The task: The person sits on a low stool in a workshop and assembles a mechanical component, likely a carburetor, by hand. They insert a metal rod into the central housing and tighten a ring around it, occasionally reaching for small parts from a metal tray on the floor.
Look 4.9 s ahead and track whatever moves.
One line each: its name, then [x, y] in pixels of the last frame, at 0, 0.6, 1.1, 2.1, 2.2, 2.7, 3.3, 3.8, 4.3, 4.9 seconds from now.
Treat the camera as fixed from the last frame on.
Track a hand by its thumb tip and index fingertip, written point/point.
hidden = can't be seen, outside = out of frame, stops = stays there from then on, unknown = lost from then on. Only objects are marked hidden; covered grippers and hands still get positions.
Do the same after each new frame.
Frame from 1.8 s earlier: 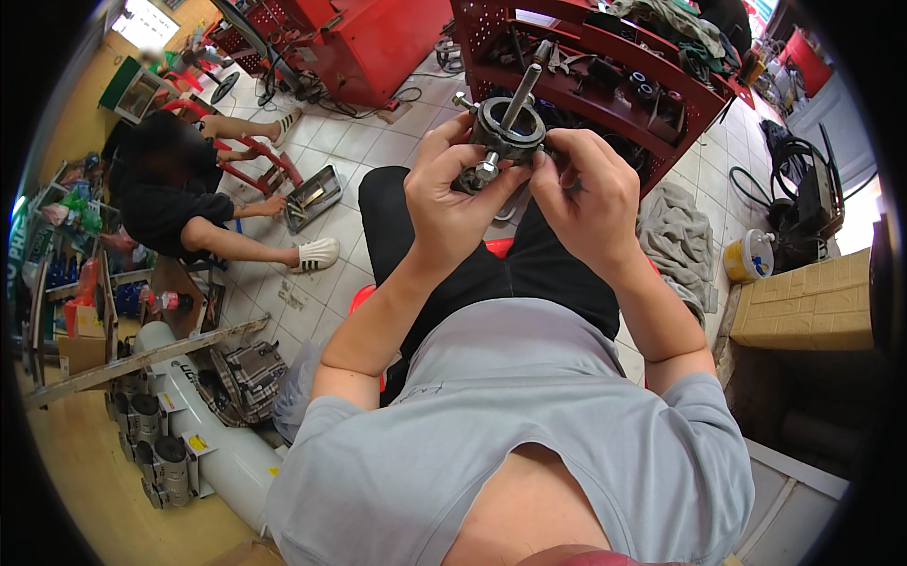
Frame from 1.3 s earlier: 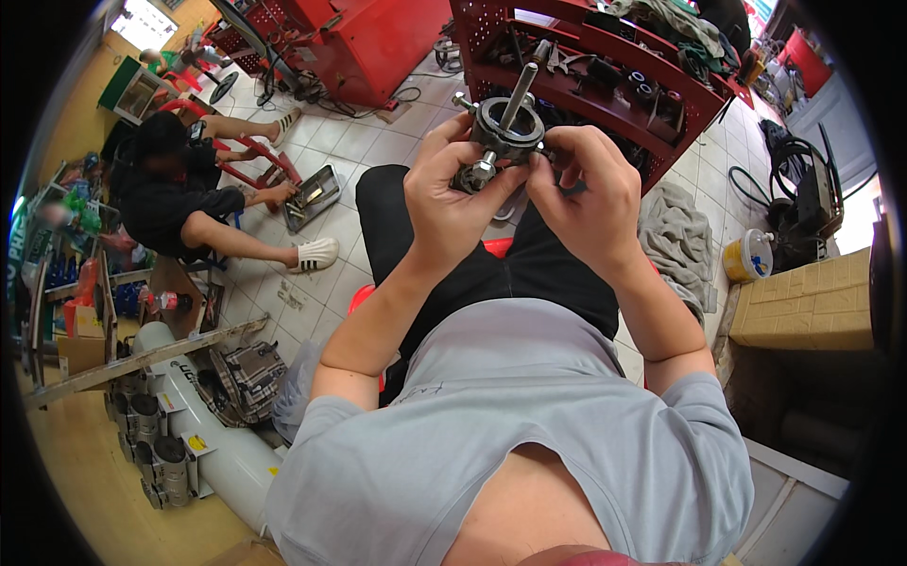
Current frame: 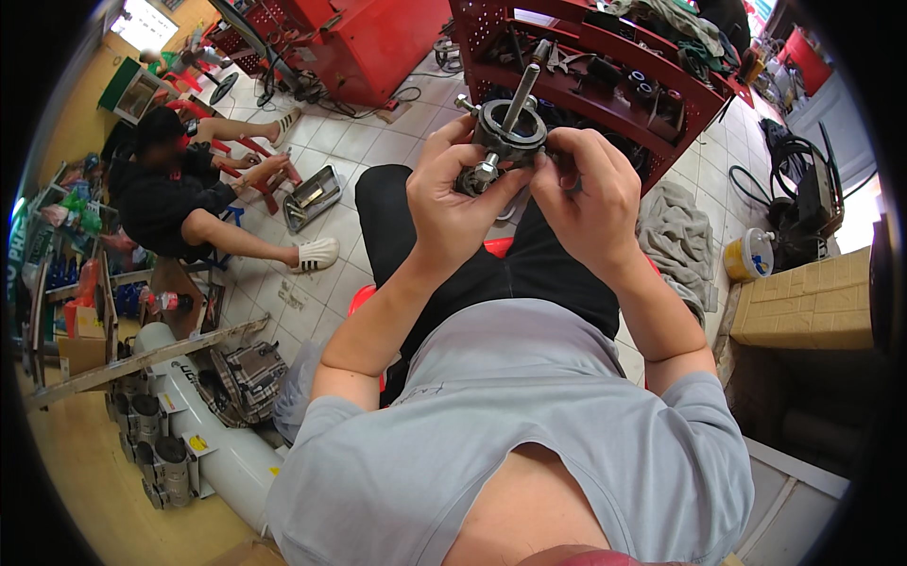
metal cylinder assembly with rod and bolted ring: [509, 133] [505, 131] [487, 111] [475, 149] [485, 170] [496, 198] [498, 208] [496, 179] [487, 96] [546, 182]
left hand: [524, 173]/[499, 150] [520, 170]/[491, 159] [500, 137]/[471, 122] [485, 145]/[486, 149] [491, 168]/[490, 174] [500, 196]/[492, 202] [502, 205]/[495, 209] [506, 176]/[495, 184] [503, 109]/[486, 89] [567, 212]/[565, 141]
right hand: [539, 159]/[550, 145] [535, 164]/[548, 143] [557, 110]/[553, 98] [504, 131]/[505, 135] [509, 149]/[509, 150] [503, 167]/[505, 161] [500, 173]/[502, 167] [483, 144]/[484, 147] [504, 63]/[496, 59] [582, 182]/[577, 143]

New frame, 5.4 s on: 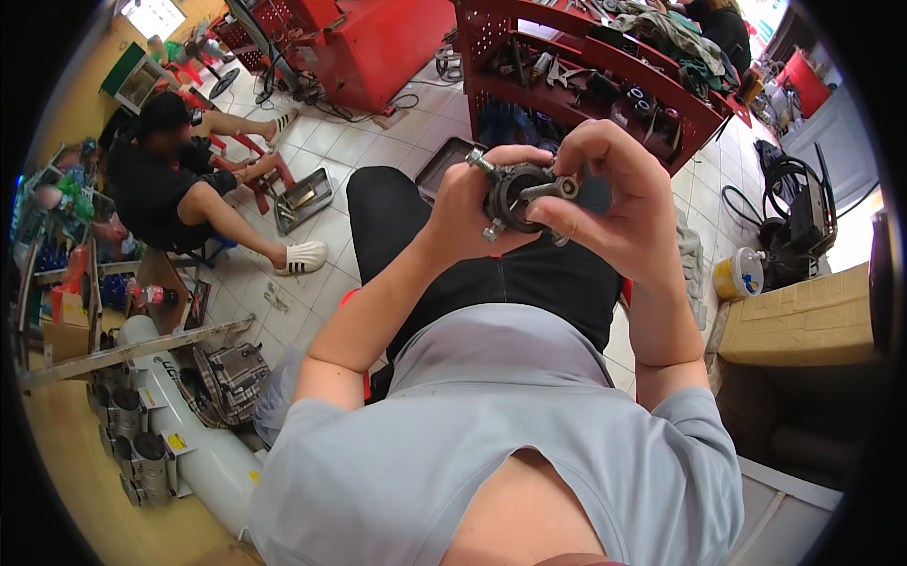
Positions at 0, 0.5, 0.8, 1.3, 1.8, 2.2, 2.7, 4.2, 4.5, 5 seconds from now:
metal cylinder assembly with rod and bolted ring: [522, 197] [488, 167] [493, 169] [491, 164] [489, 160] [491, 155] [499, 156] stops
small metal washer: [567, 187] [509, 132] [519, 137] [515, 126] [510, 116] [510, 110] [519, 111] stops
left hand: [543, 228]/[540, 156] [518, 199]/[511, 129] [518, 203]/[511, 130] [514, 197]/[507, 127] [515, 190]/[502, 124] [512, 186]/[504, 126] [521, 188]/[507, 130] [524, 189]/[511, 127] stops
right hand: [531, 218]/[555, 159] [586, 197]/[558, 153] [587, 220]/[529, 121] [637, 189]/[576, 91] [625, 175]/[579, 76] [615, 164]/[579, 75] [617, 142]/[574, 62] [654, 113]/[594, 51] [665, 133]/[598, 60] [661, 120]/[589, 63]

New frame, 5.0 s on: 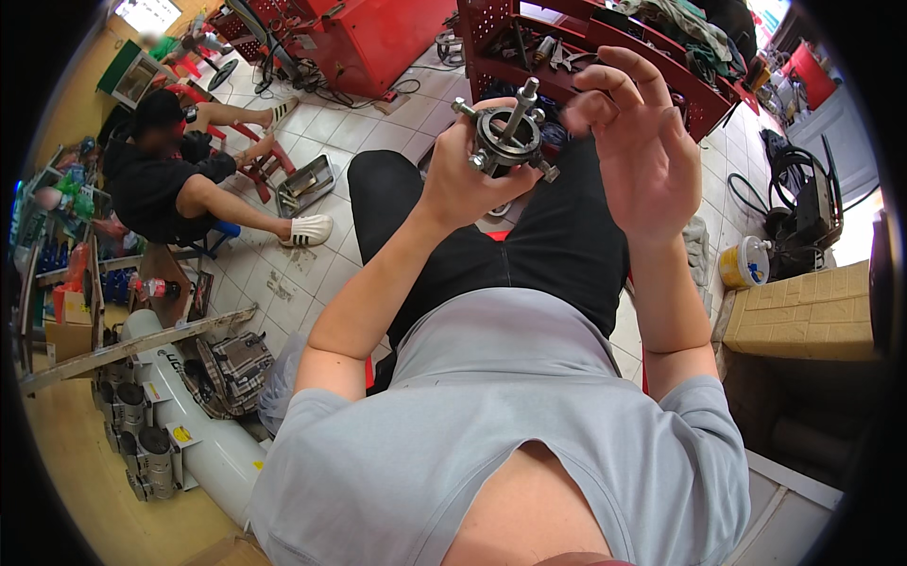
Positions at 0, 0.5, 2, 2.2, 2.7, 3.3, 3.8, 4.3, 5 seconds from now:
metal cylinder assembly with rod and bolted ring: [507, 136] [503, 156] [505, 153] [506, 155] [509, 156] [512, 160] [504, 151] [503, 152] [490, 142]
small metal washer: [526, 95] [521, 131] [521, 127] [526, 130] [528, 130] [532, 135] [518, 124] [520, 130] [502, 118]
left hand: [526, 174]/[518, 109] [535, 185]/[527, 117] [536, 189]/[524, 115] [538, 193]/[525, 118] [541, 195]/[533, 117] [540, 197]/[535, 119] [538, 190]/[531, 115] [534, 188]/[526, 113] [525, 178]/[514, 102]
right hand: [672, 100]/[596, 42] [644, 138]/[562, 64] [624, 168]/[559, 66] [620, 174]/[551, 72] [623, 156]/[561, 71] [613, 144]/[565, 77] [627, 121]/[580, 73] [623, 111]/[563, 71] [640, 122]/[567, 81]

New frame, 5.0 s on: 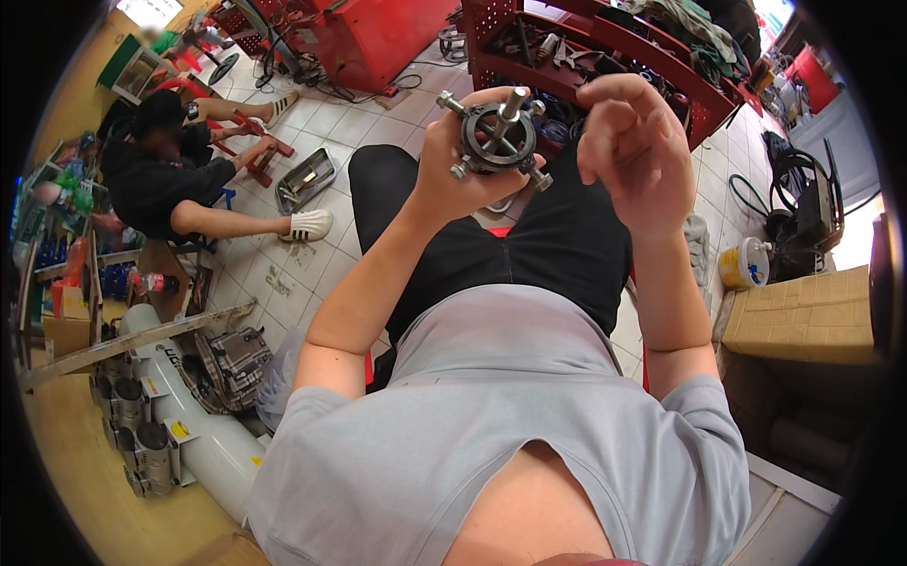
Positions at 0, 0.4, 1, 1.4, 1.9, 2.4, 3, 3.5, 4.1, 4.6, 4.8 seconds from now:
metal cylinder assembly with rod and bolted ring: [496, 137] [497, 137] [487, 134] [492, 133] [493, 134] [494, 136] [503, 142] [494, 135] [506, 145] [510, 153] [512, 154]
right hand: [650, 121]/[577, 78] [652, 101]/[579, 79] [645, 134]/[549, 61] [633, 141]/[556, 58] [632, 141]/[547, 67] [628, 129]/[552, 68] [624, 107]/[563, 78] [616, 113]/[556, 90] [593, 134]/[550, 95] [531, 165]/[526, 132] [526, 166]/[533, 139]

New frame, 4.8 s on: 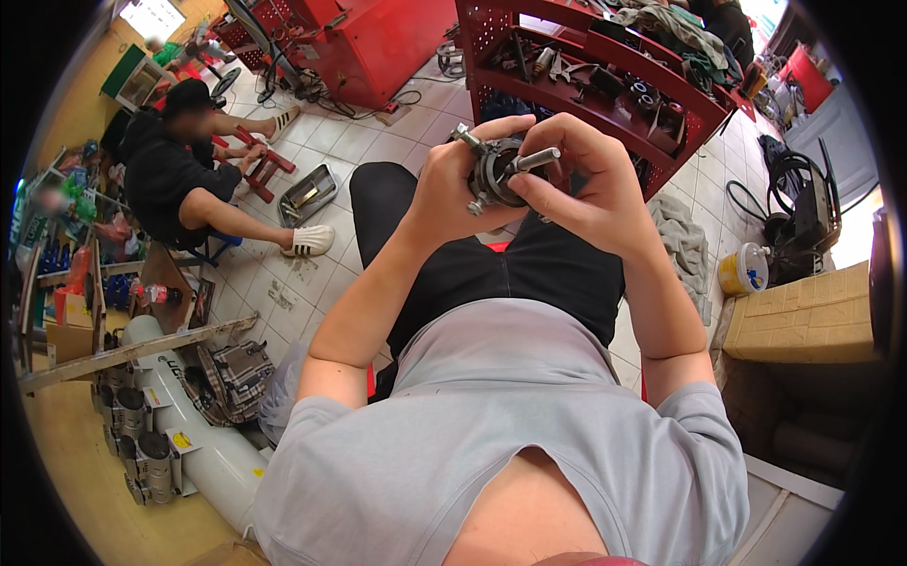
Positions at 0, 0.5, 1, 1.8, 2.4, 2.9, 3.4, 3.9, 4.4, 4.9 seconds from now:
right hand: [519, 182]/[526, 156] [525, 183]/[528, 157] [535, 185]/[533, 155] [533, 189]/[537, 159] [534, 188]/[541, 161] [535, 186]/[542, 163] [536, 184]/[541, 161] [533, 191]/[544, 167] [543, 192]/[549, 171] [537, 188]/[542, 167]

